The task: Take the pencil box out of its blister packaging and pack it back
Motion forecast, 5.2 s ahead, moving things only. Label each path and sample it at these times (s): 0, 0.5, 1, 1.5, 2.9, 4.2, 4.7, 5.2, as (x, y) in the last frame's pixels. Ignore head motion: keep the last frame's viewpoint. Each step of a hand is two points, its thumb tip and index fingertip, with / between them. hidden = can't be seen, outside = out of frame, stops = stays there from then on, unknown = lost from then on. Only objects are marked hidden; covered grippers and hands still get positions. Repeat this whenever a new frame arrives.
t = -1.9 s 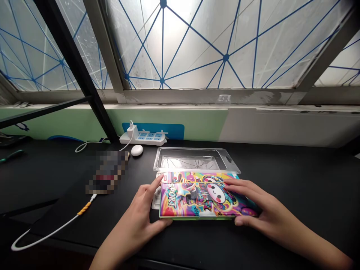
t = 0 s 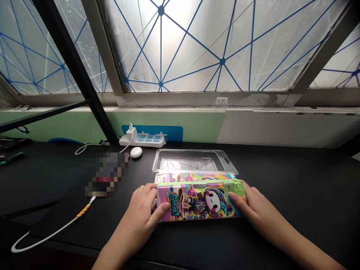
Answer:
colorful cartoon pencil box: (200, 201) (197, 194) (193, 194) (194, 194) (197, 196) (195, 159) (187, 159) (189, 158)
printed cardboard backing card: (194, 178) (194, 178) (194, 178) (194, 178) (194, 178) (194, 178) (201, 190) (216, 212)
left hand: (167, 200)/(167, 197) (167, 207)/(165, 180) (163, 209)/(160, 175) (162, 209)/(161, 176) (150, 203)/(154, 176) (178, 170)/(177, 154) (161, 166)/(169, 154) (175, 165)/(176, 154)
right hand: (229, 193)/(226, 189) (232, 195)/(231, 187) (193, 186)/(192, 182) (196, 176)/(192, 179) (237, 207)/(231, 182) (219, 177)/(210, 168) (209, 222)/(194, 181) (207, 191)/(214, 192)

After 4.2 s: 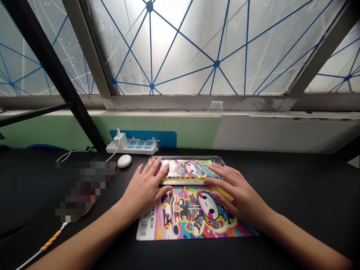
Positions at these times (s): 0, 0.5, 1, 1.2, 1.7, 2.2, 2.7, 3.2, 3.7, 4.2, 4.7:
colorful cartoon pencil box: (188, 170) (180, 169) (182, 169) (181, 170) (176, 181) (177, 187) (177, 187) (174, 200) (174, 202) (153, 197) hidden
clear plastic blister shell: (187, 165) (183, 170) (183, 169) (183, 171) (177, 182) (178, 187) (181, 189) (174, 201) (173, 203) (152, 199) hidden
printed cardboard backing card: (194, 212) (191, 215) (213, 245) (220, 247) (245, 204) (251, 205) (258, 203) (237, 217) (246, 214) (210, 205) (179, 207)
left hand: (169, 184)/(169, 165) (151, 179)/(160, 164) (167, 177)/(168, 163) (163, 171)/(167, 166) (163, 181)/(166, 172) (161, 178)/(166, 174) (162, 183)/(165, 175) (174, 200)/(178, 188) (145, 161)/(158, 160) (132, 159)/(151, 159) (148, 172)/(152, 161)
right hand: (215, 192)/(205, 182) (204, 251)/(187, 197) (201, 210)/(210, 211) (212, 205)/(219, 202) (229, 181)/(234, 184) (231, 183)/(240, 189) (239, 181)/(251, 185) (218, 187)/(229, 196) (228, 190)/(229, 189) (195, 187)/(198, 181) (171, 182)/(177, 171)

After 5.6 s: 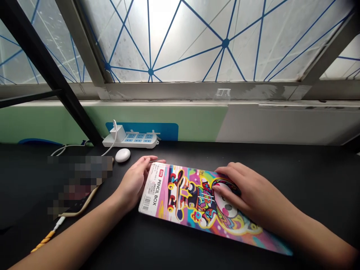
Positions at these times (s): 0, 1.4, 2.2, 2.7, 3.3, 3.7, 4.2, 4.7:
colorful cartoon pencil box: hidden (194, 181) (194, 179) (188, 178) (196, 178) (199, 171) hidden hidden
clear plastic blister shell: hidden (196, 183) (194, 181) (189, 179) (196, 177) (199, 171) hidden hidden
printed cardboard backing card: (205, 204) (197, 200) (194, 196) (189, 182) (197, 172) (199, 164) (203, 175) (200, 176)
left hand: (152, 159)/(156, 160) (171, 193)/(171, 169) (171, 185)/(168, 156) (163, 164)/(152, 144) (166, 170)/(153, 143) (166, 175)/(159, 147) (170, 186)/(174, 184) (155, 166)/(153, 149)
right hand: (216, 186)/(216, 176) (212, 204)/(208, 207) (222, 194)/(213, 164) (213, 197)/(212, 162) (223, 174)/(230, 164) (225, 178)/(229, 163) (218, 193)/(210, 183) (212, 199)/(202, 179)

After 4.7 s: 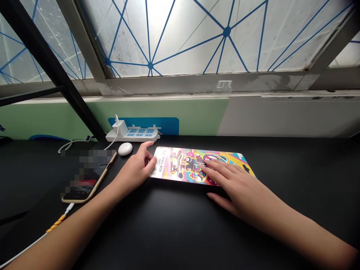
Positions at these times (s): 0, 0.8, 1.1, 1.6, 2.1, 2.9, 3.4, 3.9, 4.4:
colorful cartoon pencil box: hidden hidden hidden (167, 162) (167, 162) (174, 165) (186, 163) (189, 160) (192, 158)
clear plastic blister shell: hidden hidden hidden (163, 163) (165, 163) (169, 163) (187, 164) (192, 161) (194, 158)
printed cardboard backing card: (200, 167) (220, 172) (222, 172) (239, 172) (236, 173) (237, 169) (303, 188) (250, 228) (202, 198)
left hand: (156, 158)/(154, 142) (164, 163)/(164, 150) (164, 162)/(164, 149) (154, 155)/(156, 148) (157, 158)/(160, 154) (170, 176)/(172, 158) (165, 173)/(166, 155) (165, 162)/(173, 157) (170, 173)/(173, 157)
right hand: (211, 189)/(201, 170) (176, 199)/(165, 169) (179, 205)/(168, 170) (222, 189)/(208, 167) (216, 193)/(207, 170) (189, 182)/(182, 163) (254, 181)/(232, 167) (204, 263)/(181, 234) (144, 225)/(143, 191)

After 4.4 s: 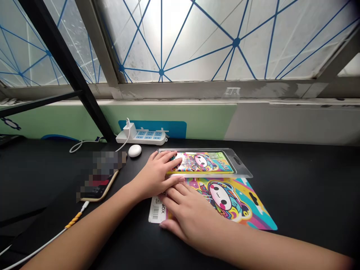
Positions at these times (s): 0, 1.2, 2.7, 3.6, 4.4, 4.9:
colorful cartoon pencil box: (201, 163) (198, 165) (210, 207) (216, 206) (220, 204) (218, 201)
printed cardboard backing card: (211, 202) (199, 180) stops
left hand: (180, 176)/(183, 160) (177, 171)/(178, 158) (167, 214)/(182, 207) (172, 225)/(163, 171) (177, 210)/(175, 199) (179, 213)/(175, 182)
right hand: (158, 226)/(155, 193) (211, 166)/(212, 156) (252, 226)/(239, 205) (257, 179)/(249, 177) (255, 203)/(249, 189) (251, 193)/(243, 188)

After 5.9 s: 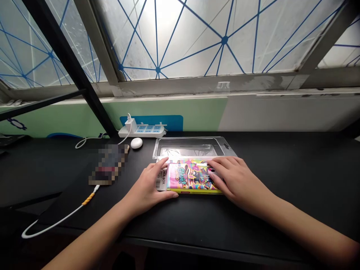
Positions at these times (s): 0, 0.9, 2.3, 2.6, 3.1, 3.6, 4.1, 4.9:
colorful cartoon pencil box: (200, 177) (195, 176) (195, 144) (192, 144) (193, 146) (191, 145) (188, 146) (186, 154)
clear plastic blister shell: (193, 148) (193, 148) (193, 148) (193, 148) (193, 148) (195, 139) (193, 139) (191, 146)
printed cardboard backing card: (191, 161) (191, 161) (191, 161) (191, 161) (191, 161) (206, 172) (209, 190) (242, 161)
left hand: (174, 193)/(168, 158) (162, 175)/(168, 164) (174, 153)/(157, 126) (175, 149)/(165, 130) (179, 154)/(172, 140) (174, 153)/(175, 142) (173, 155)/(178, 143) (183, 158)/(180, 148)
right hand: (210, 174)/(205, 166) (210, 197)/(209, 197) (221, 159)/(225, 139) (213, 151)/(215, 137) (214, 164)/(209, 157) (205, 207)/(191, 170) (205, 173)/(211, 171) (226, 147)/(229, 151)

